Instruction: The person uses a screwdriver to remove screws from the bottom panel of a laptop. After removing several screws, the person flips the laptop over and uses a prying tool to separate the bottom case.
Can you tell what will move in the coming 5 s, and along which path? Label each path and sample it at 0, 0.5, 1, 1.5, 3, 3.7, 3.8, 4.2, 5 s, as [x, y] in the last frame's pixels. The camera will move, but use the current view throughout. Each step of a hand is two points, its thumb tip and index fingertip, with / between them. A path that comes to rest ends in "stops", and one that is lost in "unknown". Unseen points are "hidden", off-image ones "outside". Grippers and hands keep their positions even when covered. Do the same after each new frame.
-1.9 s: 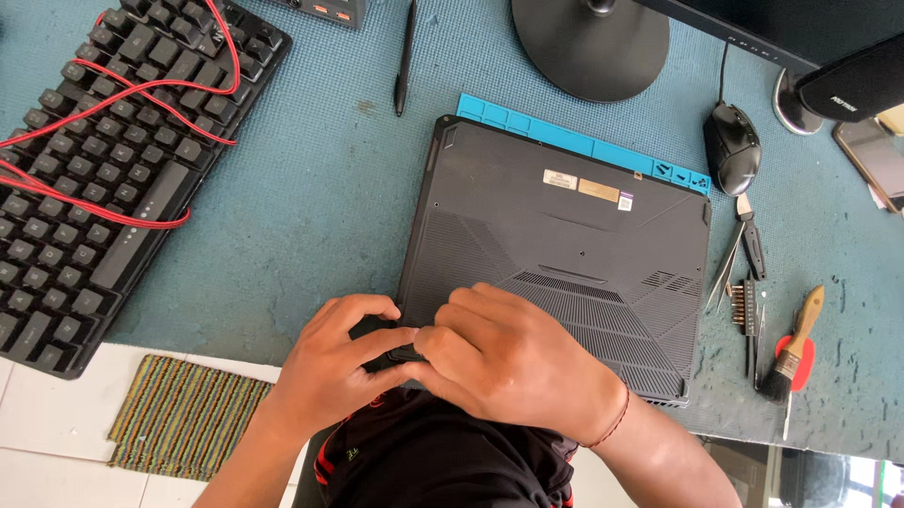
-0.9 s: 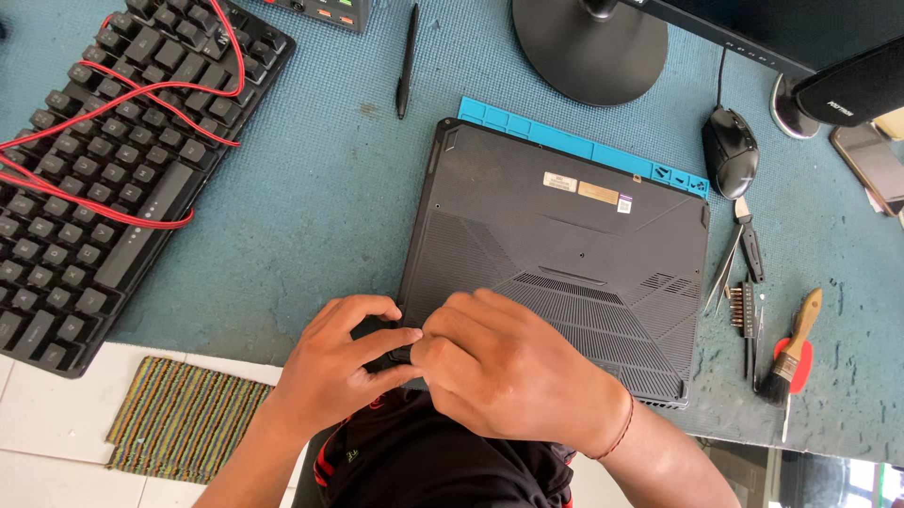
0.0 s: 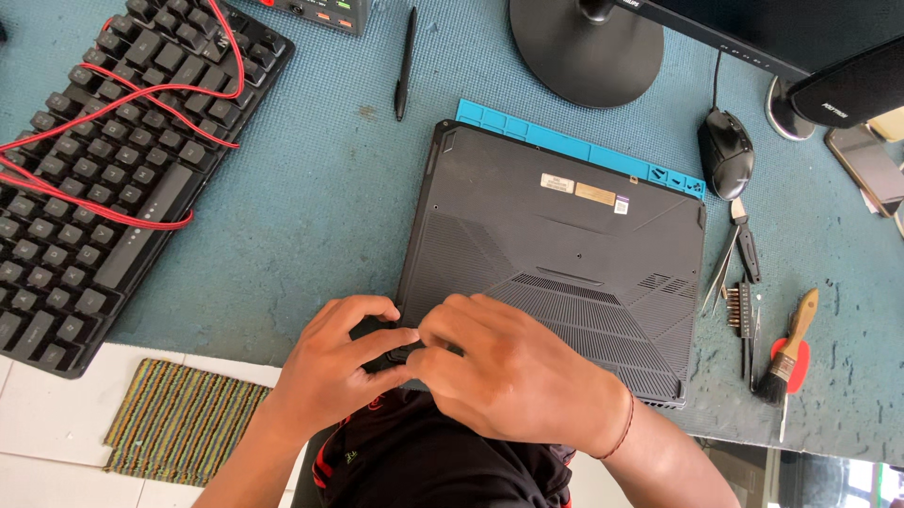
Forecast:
right hand: [438, 350]/[432, 370] [428, 342]/[435, 364] [424, 346]/[436, 369] [427, 344]/[433, 345] [424, 346]/[430, 344] [436, 346]/[406, 343] [419, 362]/[409, 341] [434, 354]/[407, 352] [418, 355]/[422, 345]

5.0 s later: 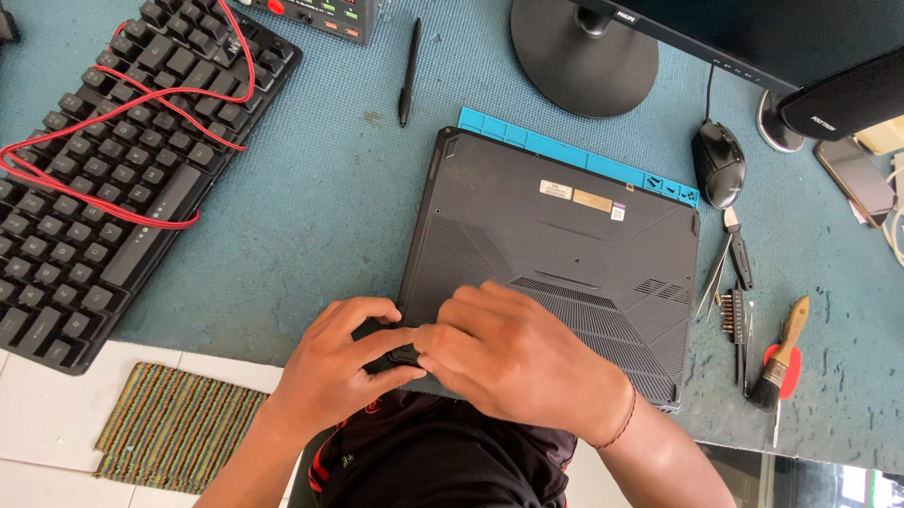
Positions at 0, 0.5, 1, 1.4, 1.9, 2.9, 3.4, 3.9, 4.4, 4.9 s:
right hand: [422, 352]/[425, 343] [416, 354]/[420, 342] [418, 347]/[418, 341] [411, 365]/[422, 345] [412, 366]/[422, 347] [442, 348]/[423, 357] [443, 350]/[424, 361] [445, 350]/[416, 351] [448, 351]/[412, 349] [437, 349]/[426, 358]

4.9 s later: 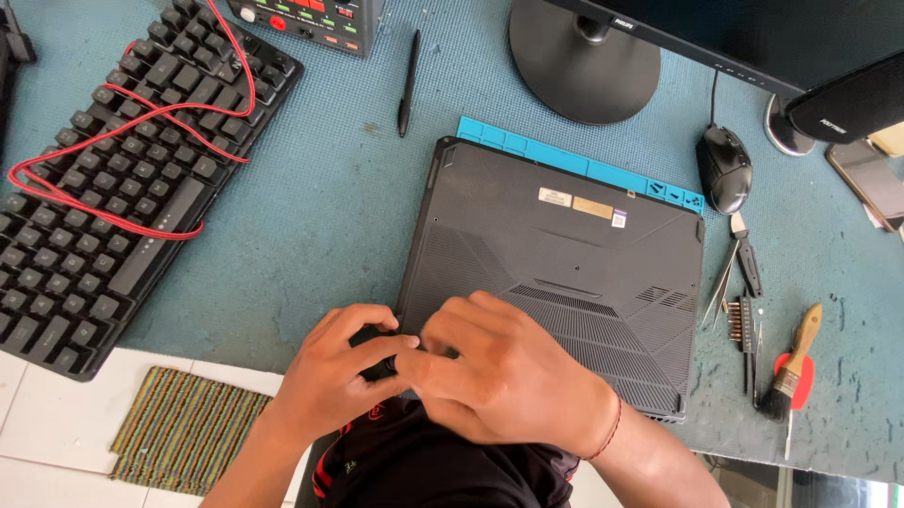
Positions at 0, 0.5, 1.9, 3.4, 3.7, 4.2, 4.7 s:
black laptop: [551, 278] [550, 278] [552, 277] [574, 286] stops
black and red screwdriver: hidden [460, 343] [457, 336] [708, 364] [726, 338] [714, 332] [718, 312]
left hand: [411, 359]/[411, 344] [417, 371]/[410, 346] [421, 376]/[413, 342] [633, 362]/[625, 360] [656, 215]/[641, 232] [643, 187]/[647, 189] [657, 216]/[662, 201]
right hand: [427, 359]/[416, 368] [435, 353]/[407, 351] [456, 343]/[453, 324] [737, 354]/[745, 359] [753, 348]/[756, 354] [739, 342]/[739, 351] [734, 327]/[729, 339]

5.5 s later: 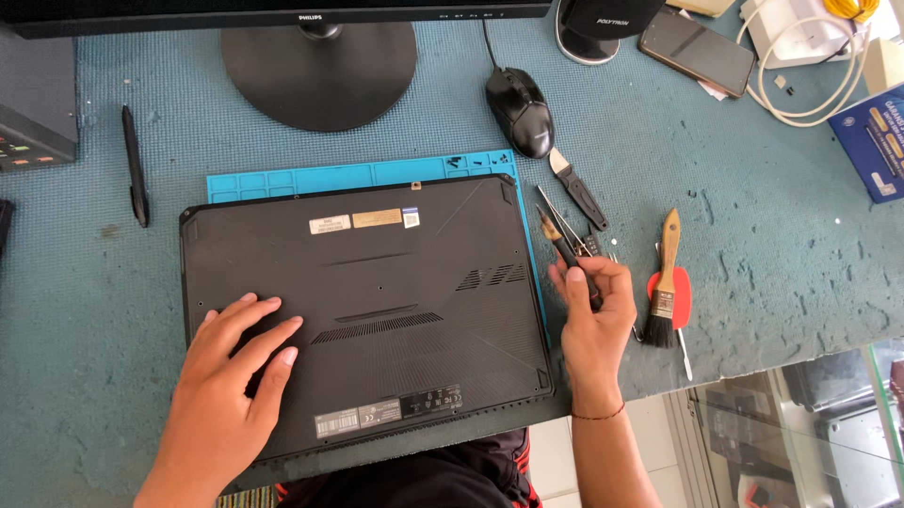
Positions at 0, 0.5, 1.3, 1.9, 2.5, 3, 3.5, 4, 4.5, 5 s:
black and red screwdriver: [568, 254] [561, 205] [556, 293] [559, 288] [620, 238] [641, 229] [630, 214] stops
black-handled pry tool: [579, 190] [579, 190] [579, 190] [579, 190] [579, 190] [579, 190] [579, 190] [572, 187] [600, 205] [577, 327]
left hand: [284, 353]/[299, 323] [254, 353]/[285, 330] [464, 435]/[460, 356] [85, 443]/[121, 385] [403, 405]/[390, 375] [572, 436]/[587, 366] [567, 402]/[570, 349] [564, 393]/[570, 349] [564, 393]/[564, 340] [555, 393]/[553, 343]
right hand: [578, 271]/[580, 265] [570, 220]/[571, 215] [560, 297]/[559, 306] [566, 304]/[570, 306] [639, 252]/[625, 254] [656, 232]/[648, 233] [638, 251]/[645, 236] [586, 222]/[586, 198] [616, 227]/[621, 201] [603, 348]/[593, 335]

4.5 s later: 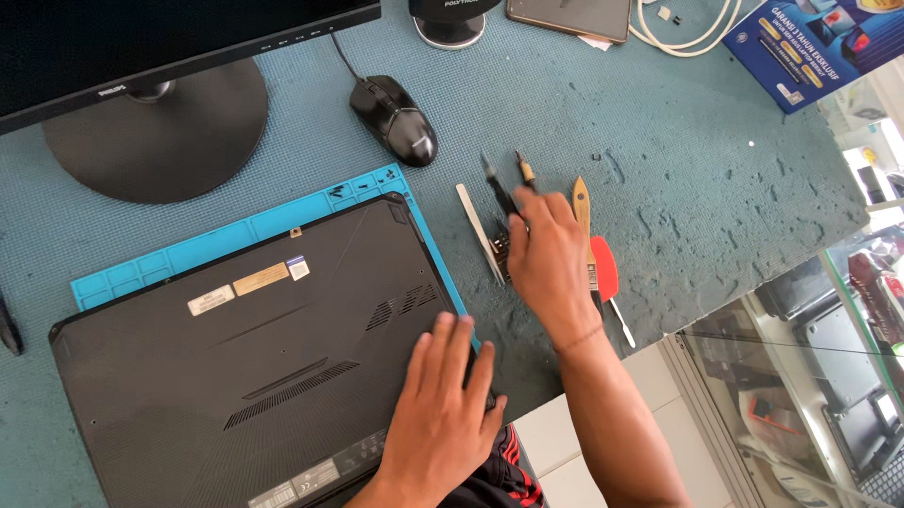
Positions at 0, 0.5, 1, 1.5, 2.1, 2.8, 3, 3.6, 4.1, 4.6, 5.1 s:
black laptop: [268, 360] [268, 360] [268, 360] [268, 360] [268, 360] [268, 360] [268, 360] [268, 360] [287, 373] [256, 387] [125, 424]
black-handled pry tool: [501, 195] [508, 325] stops
left hand: [503, 399]/[490, 347] [496, 400]/[482, 351] [476, 419]/[473, 348] [477, 411]/[475, 357] [210, 507]/[110, 475] outside outside [152, 507]/[76, 464] [123, 364]/[33, 361] [40, 387]/outside outside
right hand: [518, 215]/[517, 188] [533, 343]/[521, 332] [523, 338]/[528, 315] [487, 394]/[490, 385] [333, 430]/[335, 397] outside outside [437, 333]/[452, 299] [384, 280]/[439, 247] [424, 250]/[430, 240] [431, 304]/[492, 251]

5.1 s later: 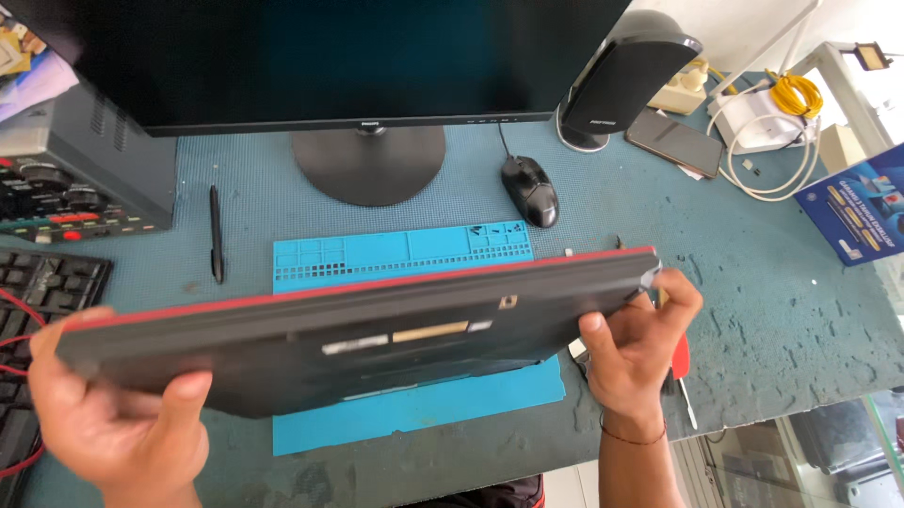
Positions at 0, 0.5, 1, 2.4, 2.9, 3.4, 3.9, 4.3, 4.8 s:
black laptop: [370, 339] [362, 374] [366, 359] [398, 382] [398, 374] [398, 374] [389, 368] stops
black-handled pry tool: [594, 382] [594, 382] [594, 382] hidden hidden [593, 370] [565, 351] [574, 340] [570, 334]
left hand: [195, 375]/[105, 322] [194, 417]/[88, 376] [201, 393]/[101, 354] [312, 299]/[242, 279] [308, 298]/[240, 284] [508, 305]/[498, 255] [519, 284]/[514, 259] [522, 259]/[510, 257] [516, 265]/[505, 257]
right hand: [592, 317]/[646, 290] [597, 352]/[690, 322] [574, 355]/[676, 304] [481, 269]/[514, 249] [547, 313]/[562, 282] [591, 381]/[589, 354] [558, 355]/[559, 337] [566, 344]/[565, 323] [562, 342]/[563, 318]

